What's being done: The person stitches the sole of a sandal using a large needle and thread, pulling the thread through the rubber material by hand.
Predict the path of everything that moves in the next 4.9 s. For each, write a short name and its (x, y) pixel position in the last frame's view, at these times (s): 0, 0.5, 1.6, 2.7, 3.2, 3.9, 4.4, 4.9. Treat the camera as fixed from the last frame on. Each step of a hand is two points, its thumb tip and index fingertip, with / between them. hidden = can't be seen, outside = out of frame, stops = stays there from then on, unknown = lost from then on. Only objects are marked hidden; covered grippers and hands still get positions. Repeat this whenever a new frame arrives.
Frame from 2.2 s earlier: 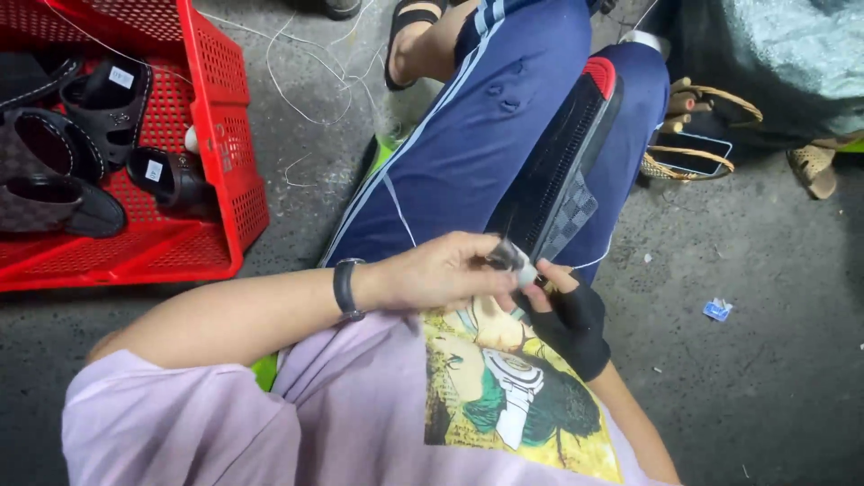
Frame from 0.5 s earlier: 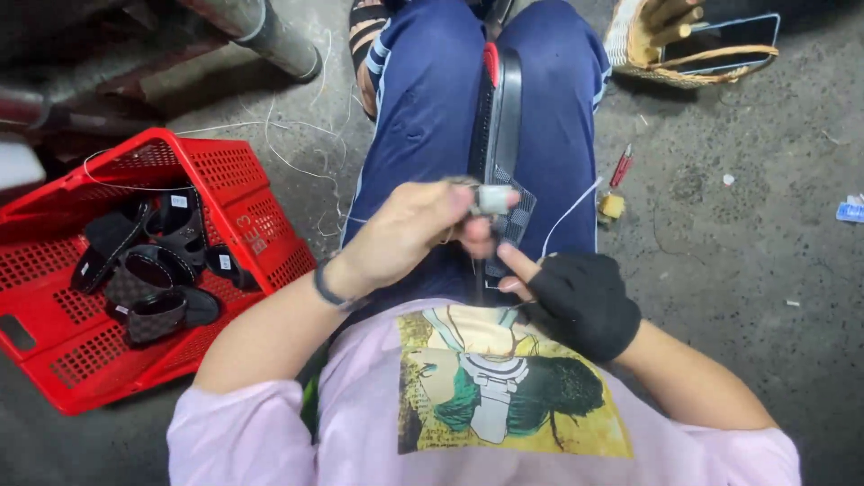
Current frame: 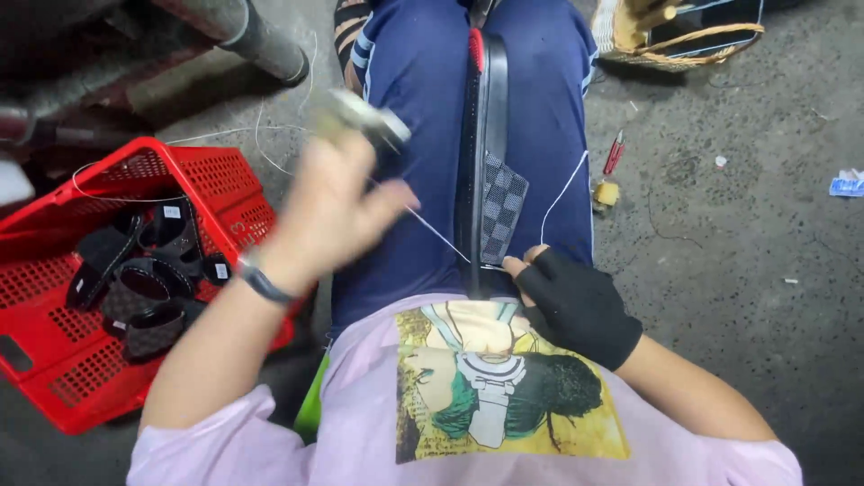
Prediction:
white stitching thread: (443, 239) (385, 212) (517, 283) (523, 287) (447, 239) (445, 195) (384, 218) (382, 214)
wooden-handled stitching awl: (505, 269) hidden (573, 295) (593, 314) (576, 295) (552, 269) (532, 262) (515, 260)
left hand: (411, 175)/(367, 152) (492, 281)/(459, 245) (510, 301)/(477, 278) (500, 300)/(457, 268) (358, 192)/(407, 201) (368, 48)/(372, 89) (494, 294)/(460, 231) (498, 289)/(469, 226)
right hand: (517, 299)/(504, 261) (504, 274)/(505, 261) (533, 313)/(540, 253) (563, 324)/(559, 326) (604, 284)/(611, 244) (527, 280)/(523, 259) (532, 297)/(514, 259) (553, 295)/(510, 244)

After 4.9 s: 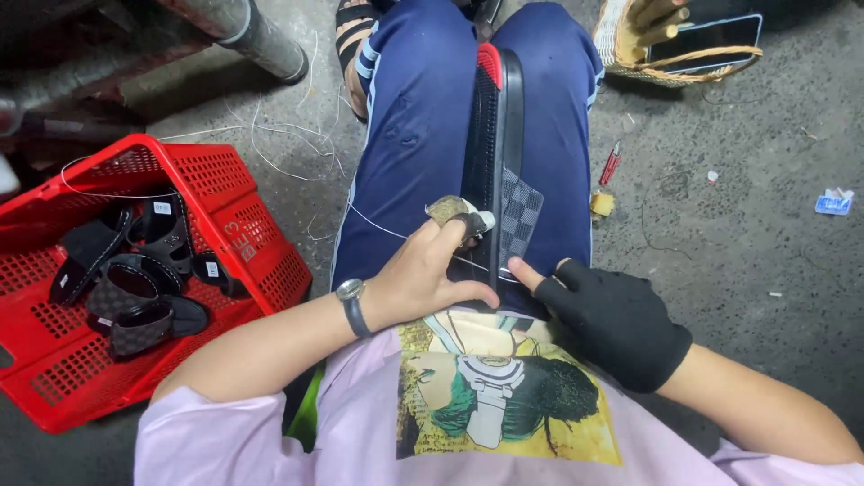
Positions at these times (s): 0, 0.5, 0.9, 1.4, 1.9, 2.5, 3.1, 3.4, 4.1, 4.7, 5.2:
black slide sandal with checkered strap and red-tipped sole: (501, 169) (472, 174) (483, 176) (505, 158) (499, 168) (501, 170) (496, 177) (515, 178) (496, 190) (491, 181) (491, 171)
white stitching thread: (385, 229) (357, 236) (360, 238) (367, 233) (342, 263) (369, 268) (532, 276) (561, 284) (561, 274) (455, 242) (502, 275)
wooden-handled stitching awl: (516, 278) (499, 275) (512, 280) hidden hidden hidden (572, 294) hidden hidden (549, 298) (558, 290)
left hand: (500, 309)/(472, 244) (456, 291)/(435, 246) (467, 299)/(452, 245) (494, 299)/(467, 246) (459, 292)/(475, 291) (492, 287)/(473, 273) (508, 308)/(500, 310) (538, 301)/(507, 300) (475, 305)/(478, 229) (392, 226)/(406, 218) (458, 274)/(440, 277)
right hand: (552, 314)/(512, 262) (507, 307)/(474, 264) (517, 311)/(483, 259) (518, 293)/(502, 250) (523, 286)/(525, 256) (539, 299)/(517, 260) (549, 301)/(546, 258) (545, 302)/(540, 295) (694, 277)/(703, 254) (543, 303)/(529, 284) (535, 288)/(521, 278)

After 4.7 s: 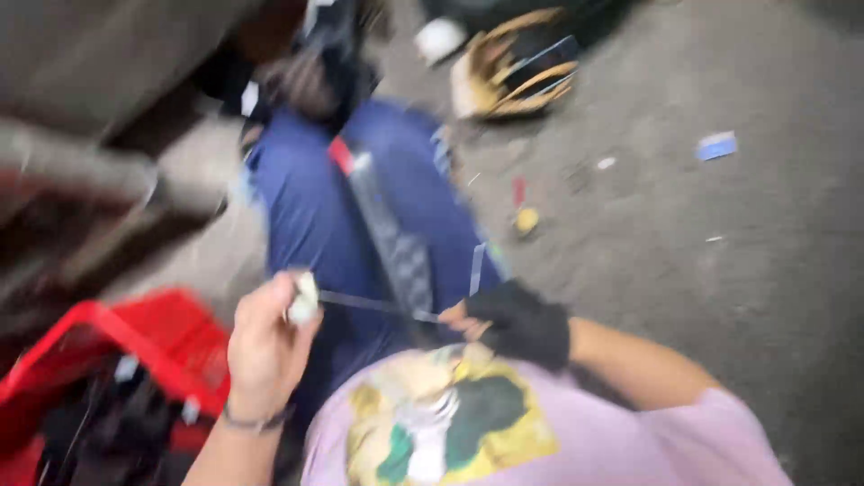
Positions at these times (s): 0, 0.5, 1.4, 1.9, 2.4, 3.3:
black slide sandal with checkered strap and red-tipped sole: (389, 243) (385, 235) (382, 219) (394, 207) (384, 239) (384, 239)
white stitching thread: (371, 305) (421, 319) (480, 266) (476, 242) (384, 227) (392, 314)
red thread snips: (518, 192) (518, 192) (530, 175) (528, 154) (480, 307) (433, 316)
left hand: (316, 311)/(325, 299) (380, 332)/(369, 340) (456, 301)/(436, 300) (452, 273)/(444, 270) (420, 276)/(410, 285) (357, 296)/(354, 299)
right hand: (463, 330)/(445, 318) (455, 320)/(441, 315) (535, 190)/(531, 186) (520, 171)/(528, 158) (486, 312)/(467, 289) (438, 319)/(432, 296)

